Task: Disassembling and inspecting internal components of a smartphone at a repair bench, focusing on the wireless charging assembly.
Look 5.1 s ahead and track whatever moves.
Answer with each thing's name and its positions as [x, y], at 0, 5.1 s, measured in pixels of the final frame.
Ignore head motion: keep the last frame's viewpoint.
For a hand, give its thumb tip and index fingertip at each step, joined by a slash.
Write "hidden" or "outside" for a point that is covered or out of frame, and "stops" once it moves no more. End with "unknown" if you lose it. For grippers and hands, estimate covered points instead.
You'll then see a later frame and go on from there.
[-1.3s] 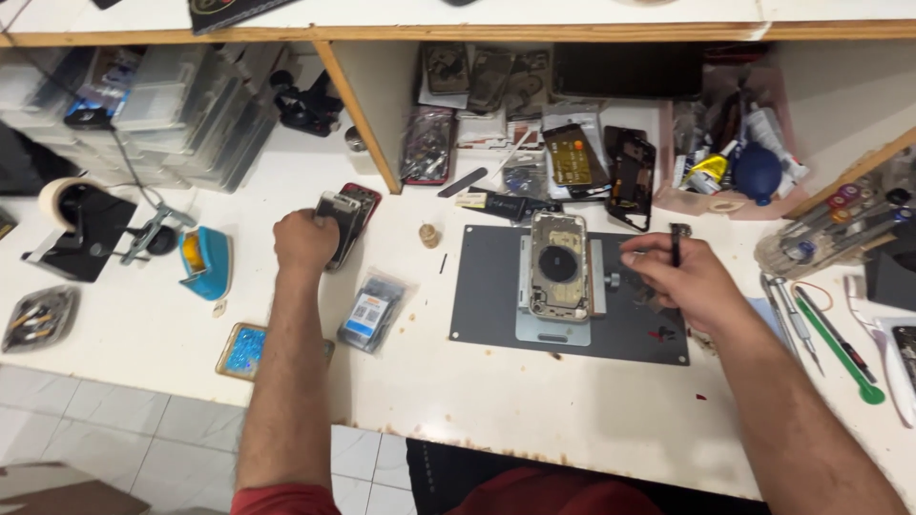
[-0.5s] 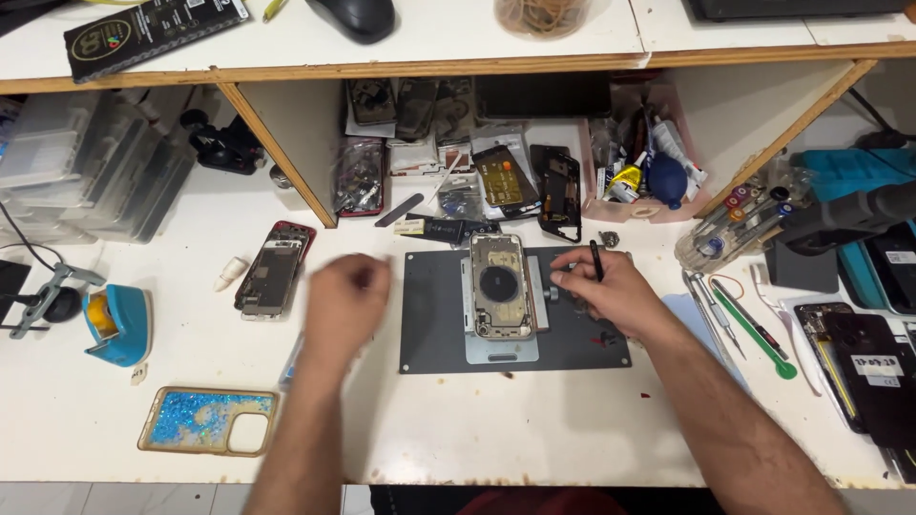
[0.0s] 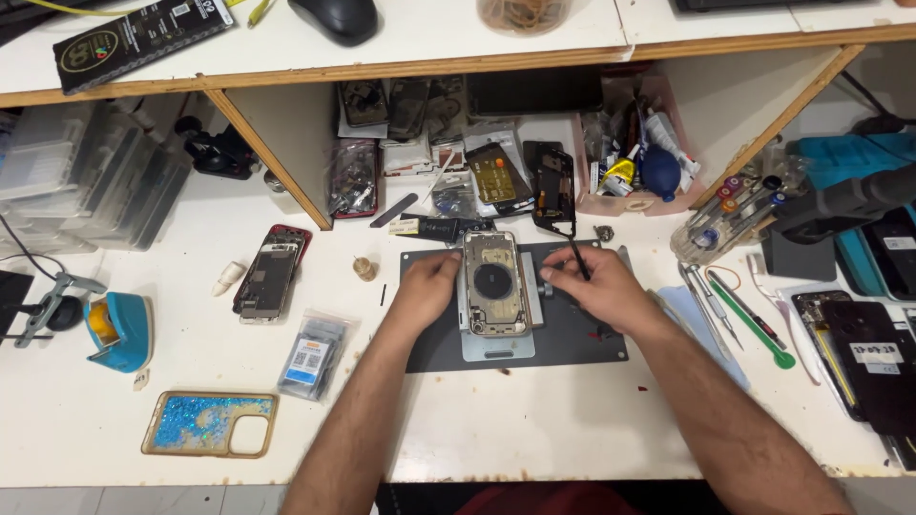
black tweezers: [578, 259] [656, 265]
right hand: [548, 276]/[550, 264] [823, 42]/[871, 2]

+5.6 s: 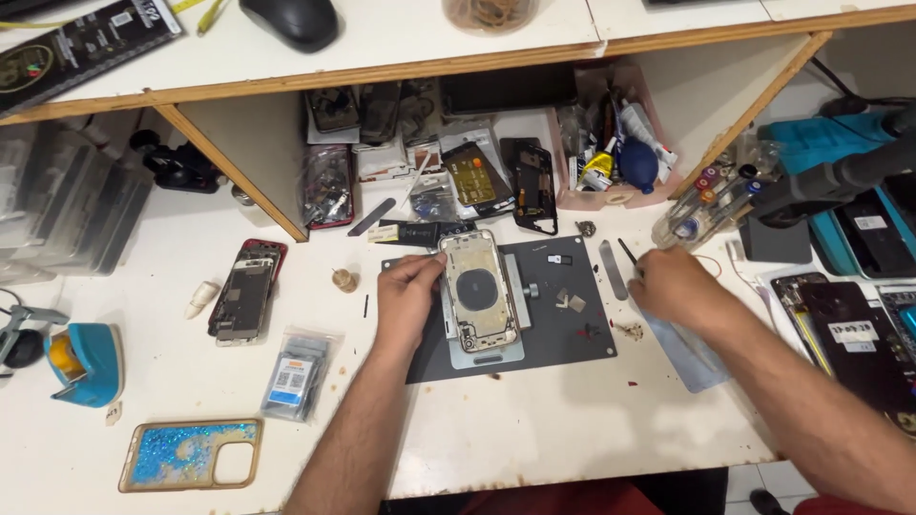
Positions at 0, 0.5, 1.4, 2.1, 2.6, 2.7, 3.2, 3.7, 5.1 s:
white phone back housing with charging coil: [478, 290] [478, 287] [489, 277] [488, 279] [494, 279] [495, 278] [488, 276] [495, 280] [502, 264]
black tweezers: [634, 262] [642, 263] [567, 301] [565, 331] [578, 341] [579, 342] [568, 340] [573, 346] [602, 305]
left hand: [443, 258]/[448, 258] [440, 258]/[444, 255] [445, 256]/[450, 249] [440, 259]/[437, 232] [441, 258]/[444, 230] [442, 259]/[445, 230] [442, 261]/[436, 225] [449, 264]/[446, 232] [450, 258]/[444, 233]
right hand: [637, 287]/[641, 274] [652, 278]/[654, 268] [544, 306]/[540, 281] [528, 326]/[527, 307] [535, 326]/[538, 322] [537, 323]/[539, 322] [531, 323]/[532, 320] [534, 323]/[534, 321] [565, 282]/[567, 271]

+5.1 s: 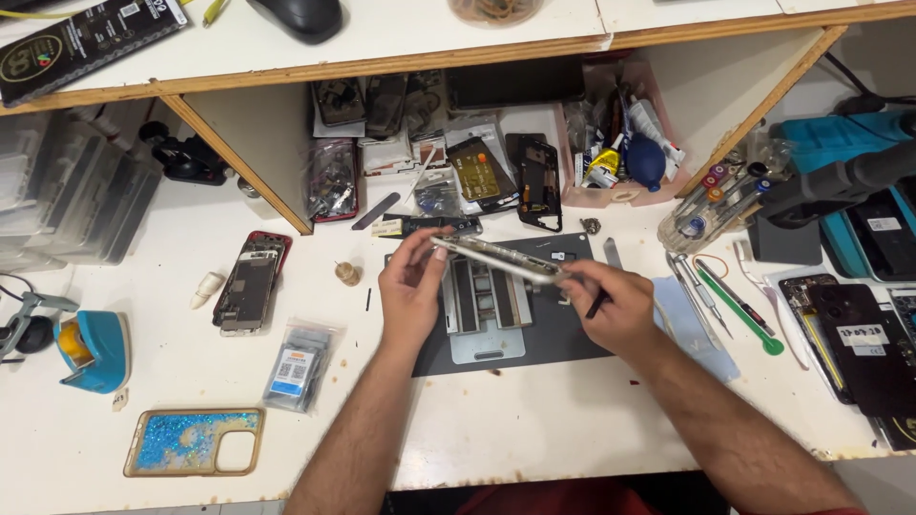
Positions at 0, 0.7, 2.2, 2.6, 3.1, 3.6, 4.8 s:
white phone back housing with charging coil: [498, 259] [507, 245] [509, 248] [515, 247] [526, 248] [527, 263] [496, 252]
black tweezers: [597, 302] hidden hidden hidden [624, 258] [619, 242] [557, 183]
left hand: [445, 252]/[440, 227] [443, 252]/[436, 235] [445, 257]/[439, 240] [452, 261]/[445, 241] [464, 274]/[462, 256] [477, 290]/[488, 274] [463, 269]/[468, 253]
right hand: [561, 278]/[564, 267] [581, 257]/[577, 242] [579, 255]/[574, 239] [588, 253]/[586, 237] [590, 242]/[589, 227] [583, 233]/[575, 223] [518, 196]/[517, 185]

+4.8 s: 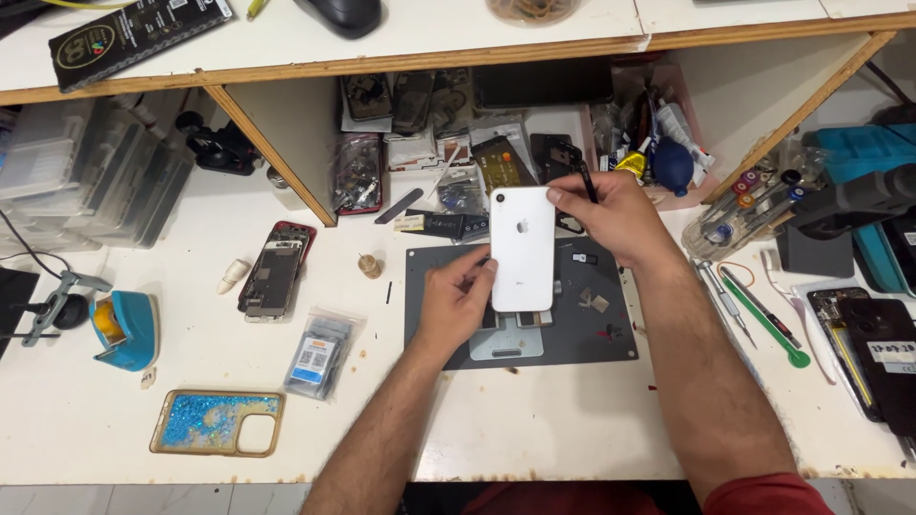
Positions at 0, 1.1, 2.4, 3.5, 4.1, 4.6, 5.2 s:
white phone back housing with charging coil: [522, 249] [515, 255] [516, 248] [516, 252] [480, 245] stops
black tweezers: [587, 182] [577, 184] [581, 181] [583, 186] [604, 163] [612, 184] [568, 264]
left hand: [489, 265]/[494, 249] [483, 260]/[484, 240] [490, 271]/[479, 229] [522, 276]/[481, 230] [464, 256]/[503, 242] [443, 247]/[493, 226] [443, 238]/[491, 226]
right hand: [547, 194]/[546, 183] [545, 206]/[542, 193] [543, 195]/[541, 181] [533, 196]/[536, 181] [576, 156]/[551, 178] [654, 142]/[573, 161] [538, 257]/[530, 236]

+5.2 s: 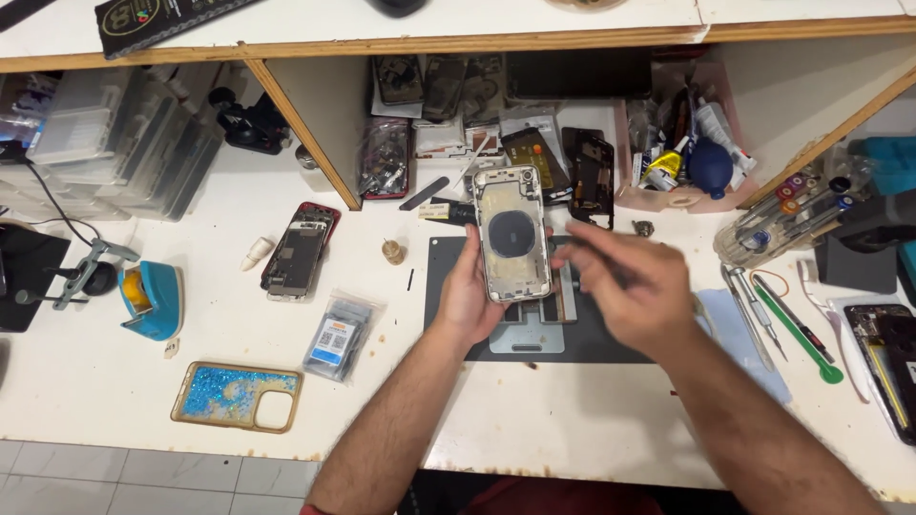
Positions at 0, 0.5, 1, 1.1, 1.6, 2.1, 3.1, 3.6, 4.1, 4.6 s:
black tweezers: [607, 263] [594, 301] [564, 314] [563, 312] [561, 312] [565, 311] [564, 310] [563, 313] [575, 310] [619, 295]
left hand: [473, 228]/[522, 219] [465, 227]/[521, 216] [467, 232]/[523, 218] [468, 233]/[525, 219] [472, 229]/[531, 218] [474, 228]/[543, 223] [479, 233]/[539, 229] [482, 231]/[543, 229] [476, 235]/[529, 227] [480, 236]/[541, 229]
right hand: [575, 253]/[569, 231] [567, 299]/[566, 284] [542, 309]/[538, 296] [541, 308]/[537, 295] [539, 308]/[534, 294] [542, 307]/[537, 293] [543, 305]/[535, 294] [544, 311]/[536, 301] [552, 307]/[547, 294] [602, 285]/[604, 271]

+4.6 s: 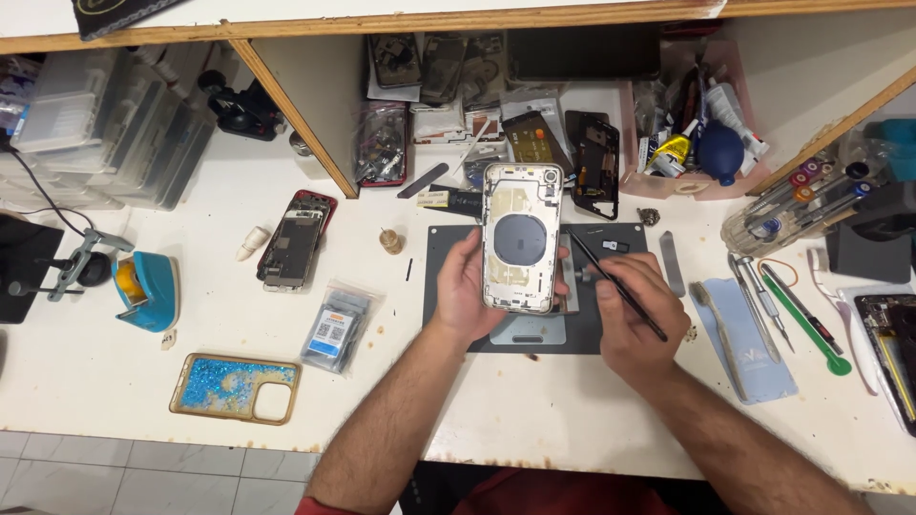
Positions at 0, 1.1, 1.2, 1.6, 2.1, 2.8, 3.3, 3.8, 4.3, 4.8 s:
white phone back housing with charging coil: [521, 237] [526, 240] [526, 240] [527, 241] [525, 239] [529, 242] [529, 256] [525, 271] stops
black tweezers: [620, 288] [555, 232] [554, 231] [559, 230] [553, 234] [555, 239] [639, 190] [578, 220] [568, 227] [571, 223]
left hand: [476, 227]/[540, 219] [486, 237]/[529, 225] [488, 238]/[532, 226] [487, 237]/[531, 225] [488, 238]/[532, 227] [489, 238]/[526, 229] [489, 239]/[556, 248] [487, 237]/[563, 271] stops
right hand: [603, 277]/[605, 263] [534, 220]/[526, 208] [534, 218]/[526, 207] [539, 217]/[528, 207] [531, 219]/[522, 210] [538, 219]/[524, 215] [608, 180]/[607, 180] [549, 212]/[539, 194] [546, 215]/[533, 209] [541, 213]/[534, 201]

